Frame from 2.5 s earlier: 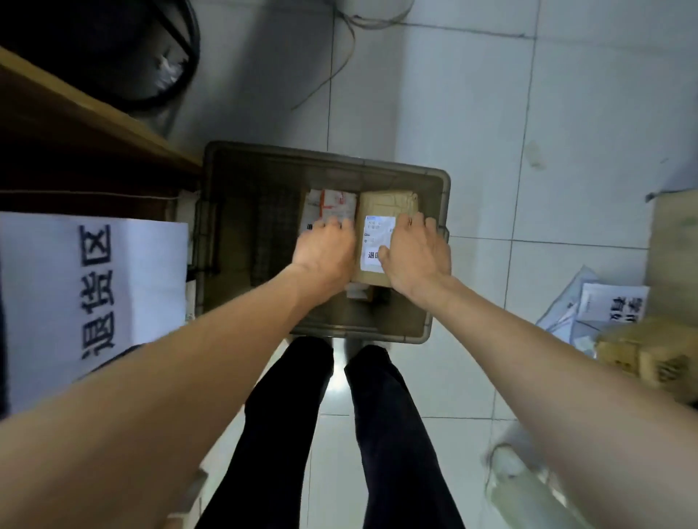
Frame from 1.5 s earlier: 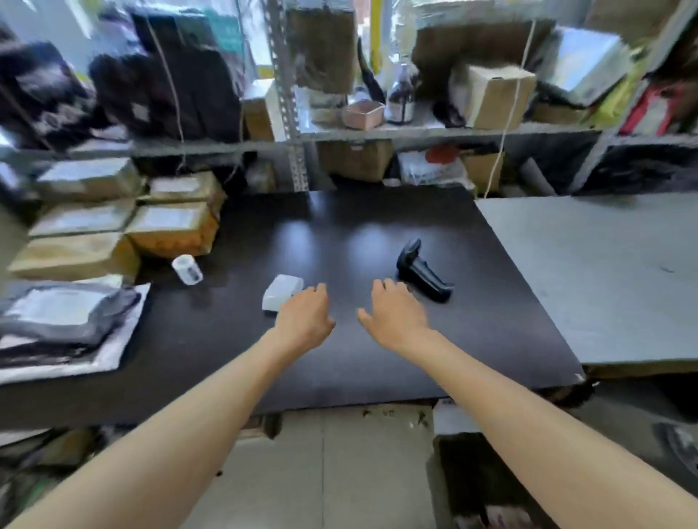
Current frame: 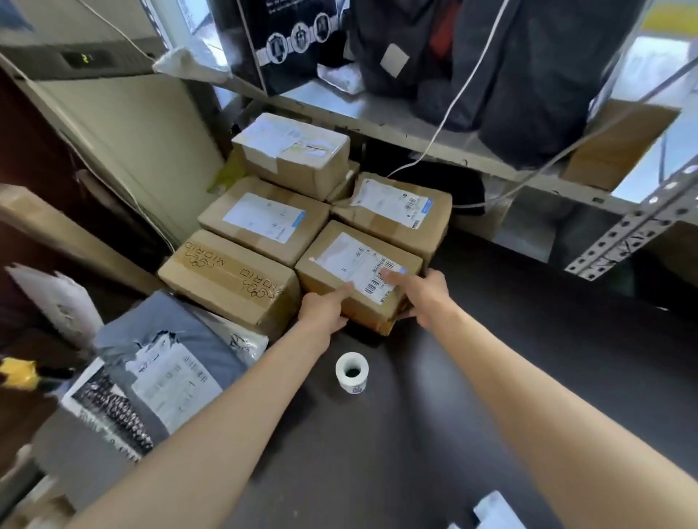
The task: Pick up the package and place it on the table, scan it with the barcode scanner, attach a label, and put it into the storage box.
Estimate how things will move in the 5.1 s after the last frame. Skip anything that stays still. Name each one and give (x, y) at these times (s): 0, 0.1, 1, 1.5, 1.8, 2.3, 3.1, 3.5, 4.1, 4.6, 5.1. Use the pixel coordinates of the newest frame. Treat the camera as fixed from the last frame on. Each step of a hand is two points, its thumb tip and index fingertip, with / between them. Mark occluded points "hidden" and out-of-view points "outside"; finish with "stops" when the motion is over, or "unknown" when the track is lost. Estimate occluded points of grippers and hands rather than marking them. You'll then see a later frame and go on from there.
brown cardboard box with orange tape: (359, 274) (363, 276) outside outside outside outside outside outside outside outside outside
white label backing strip: (491, 514) (491, 514) (491, 514) (491, 514) (491, 514) (491, 514) (491, 514) (491, 514) (491, 514) outside outside
left hand: (352, 282)/(334, 291) (357, 287)/(337, 291) outside outside outside outside outside outside outside outside outside
right hand: (377, 274)/(397, 273) (384, 278)/(407, 278) outside outside outside outside outside outside outside outside outside

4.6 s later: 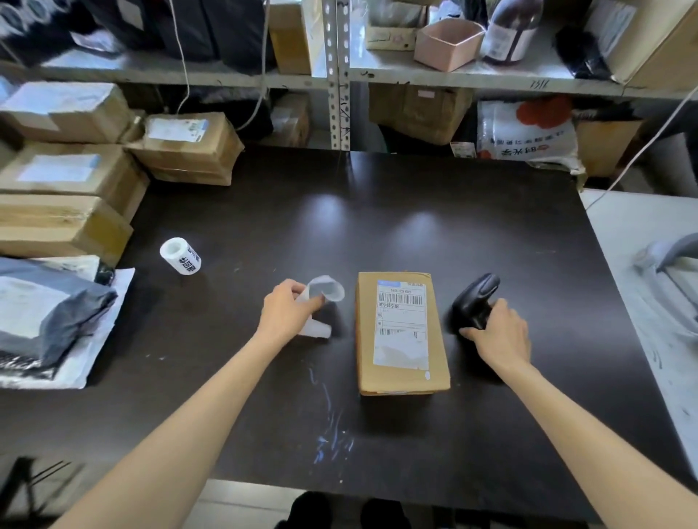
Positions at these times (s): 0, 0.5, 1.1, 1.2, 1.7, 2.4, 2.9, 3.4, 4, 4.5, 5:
black barcode scanner: (477, 311) (489, 325) stops
white label backing strip: (318, 305) (312, 278) (308, 301) (323, 306) (310, 332) (321, 320) (303, 323) (282, 336) stops
white sticker with black characters: hidden hidden (327, 285) (338, 286) (329, 294) (333, 305) (385, 281) (370, 282) (400, 330) (401, 339) (404, 318)
left hand: (321, 295)/(307, 295) (322, 281)/(320, 280) (305, 303)/(330, 282) (315, 286)/(317, 297) (331, 292)/(333, 295) (335, 311)/(330, 300) (311, 320)/(296, 293) (365, 289)/(363, 292) (391, 318)/(380, 331) (409, 320)/(411, 303) (391, 315)/(380, 318)
right hand: (462, 331)/(492, 318) (322, 260)/(319, 282) (330, 269)/(349, 269) (337, 270)/(357, 265) (325, 285)/(326, 280) (326, 289)/(325, 290) (401, 271)/(391, 276) (390, 271)/(382, 283) (413, 323)/(418, 321) (401, 324)/(407, 320) (415, 321)/(431, 307)

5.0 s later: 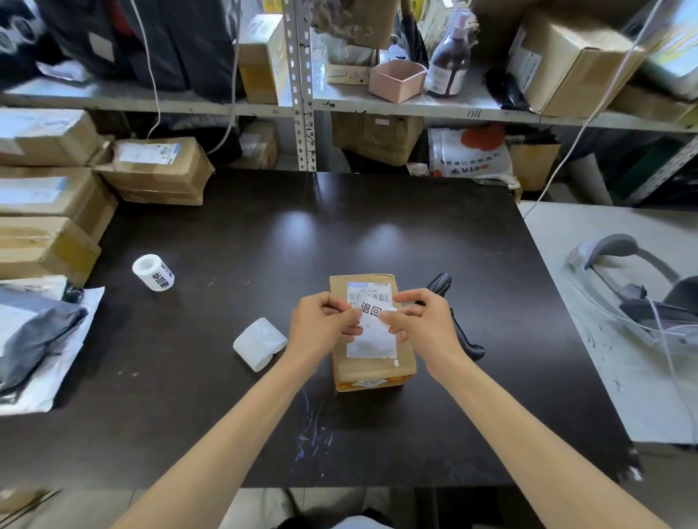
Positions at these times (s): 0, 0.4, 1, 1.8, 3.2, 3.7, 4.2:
brown cardboard box with orange tape: (372, 333) (372, 333) (379, 304) outside outside outside outside
white sticker with black characters: (372, 311) (366, 341) (376, 324) outside outside outside outside
left hand: (360, 309)/(350, 312) (351, 339)/(345, 343) (365, 326)/(346, 291) outside outside outside outside
right hand: (381, 313)/(395, 300) (373, 336)/(390, 313) (381, 318)/(408, 295) outside outside outside outside

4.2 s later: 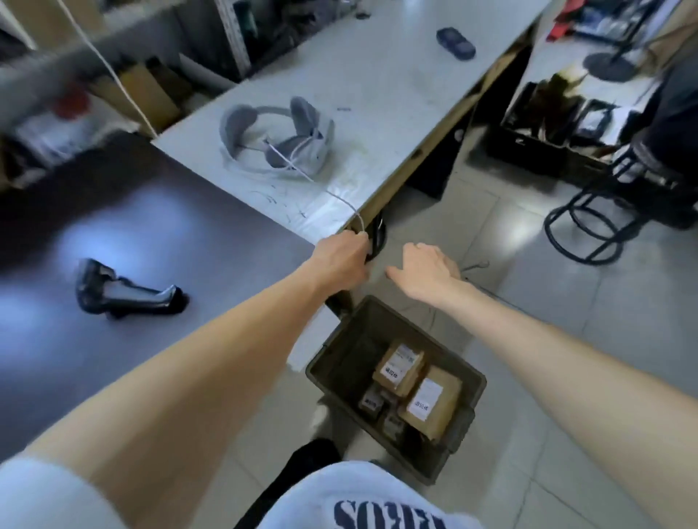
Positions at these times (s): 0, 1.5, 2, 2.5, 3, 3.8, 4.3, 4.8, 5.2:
crumpled cardboard box: outside outside outside outside outside outside outside (28, 366) (12, 375)
black barcode scanner: (125, 292) (125, 292) (125, 292) (125, 292) (125, 292) (125, 292) (114, 297) (49, 279) outside
left hand: (361, 262)/(357, 252) outside outside outside outside outside outside (25, 386)/(25, 404) (14, 384)/(16, 405)
right hand: (387, 261)/(407, 254) outside outside outside outside outside (115, 327)/(127, 277) (31, 299)/(47, 300) outside

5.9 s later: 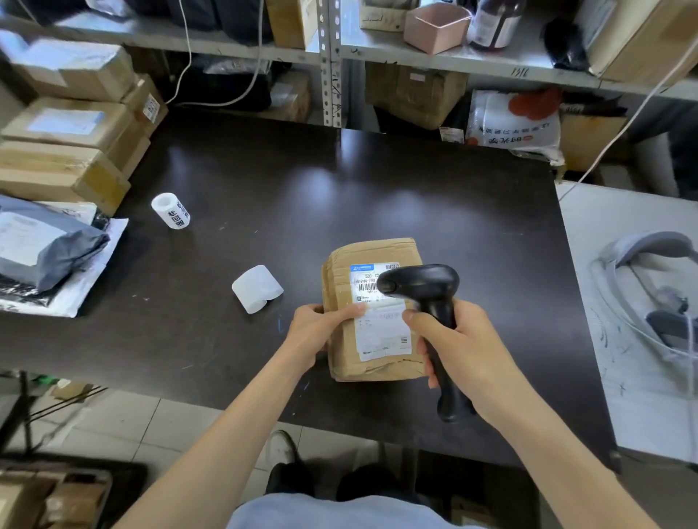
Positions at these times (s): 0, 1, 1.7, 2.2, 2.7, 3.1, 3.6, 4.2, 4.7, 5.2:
black barcode scanner: (432, 314) (451, 294) stops
white label backing strip: (257, 289) (298, 269) (366, 256) (371, 262) (351, 267) (348, 273) (335, 280) (276, 297) (266, 290) (266, 290)
white sticker with black characters: hidden hidden hidden (461, 229) (388, 229) (364, 231) (354, 247) (355, 243) (328, 263) (364, 285)
left hand: (363, 304)/(342, 306) (313, 265)/(298, 246) (301, 295)/(299, 293) (276, 276)/(278, 279) (353, 240)/(351, 221) (375, 246)/(363, 253) (350, 262)/(353, 260) (249, 290)/(242, 268) (335, 253)/(340, 256) (359, 277)/(358, 281)
right hand: (405, 313)/(411, 325) (428, 261)/(443, 241) (409, 214)/(416, 198) (442, 247)/(457, 230) (372, 245)/(388, 231) (373, 238)/(385, 232) (364, 250)/(362, 252) (376, 236)/(369, 241) (341, 275)/(343, 265) (382, 285)/(397, 267)

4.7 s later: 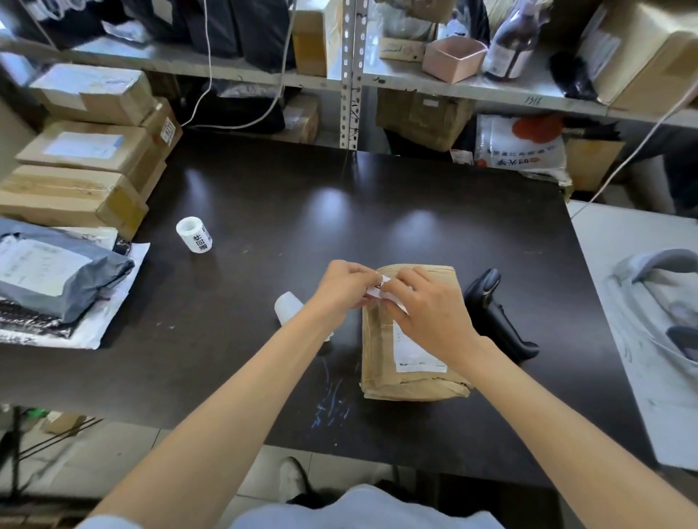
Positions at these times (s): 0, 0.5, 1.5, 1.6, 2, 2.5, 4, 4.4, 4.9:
crumpled cardboard box: (414, 336) (414, 336) (433, 314) (459, 310) outside outside outside outside outside
white sticker with black characters: (381, 289) (417, 311) (430, 325) (456, 321) outside outside outside outside outside
left hand: (378, 278)/(383, 280) (403, 301)/(401, 305) (424, 310)/(383, 290) (450, 306)/(412, 279) outside/(581, 474) outside outside outside outside
right hand: (387, 300)/(390, 290) (428, 309)/(442, 291) (441, 322)/(462, 307) (468, 321)/(495, 308) outside outside outside outside outside

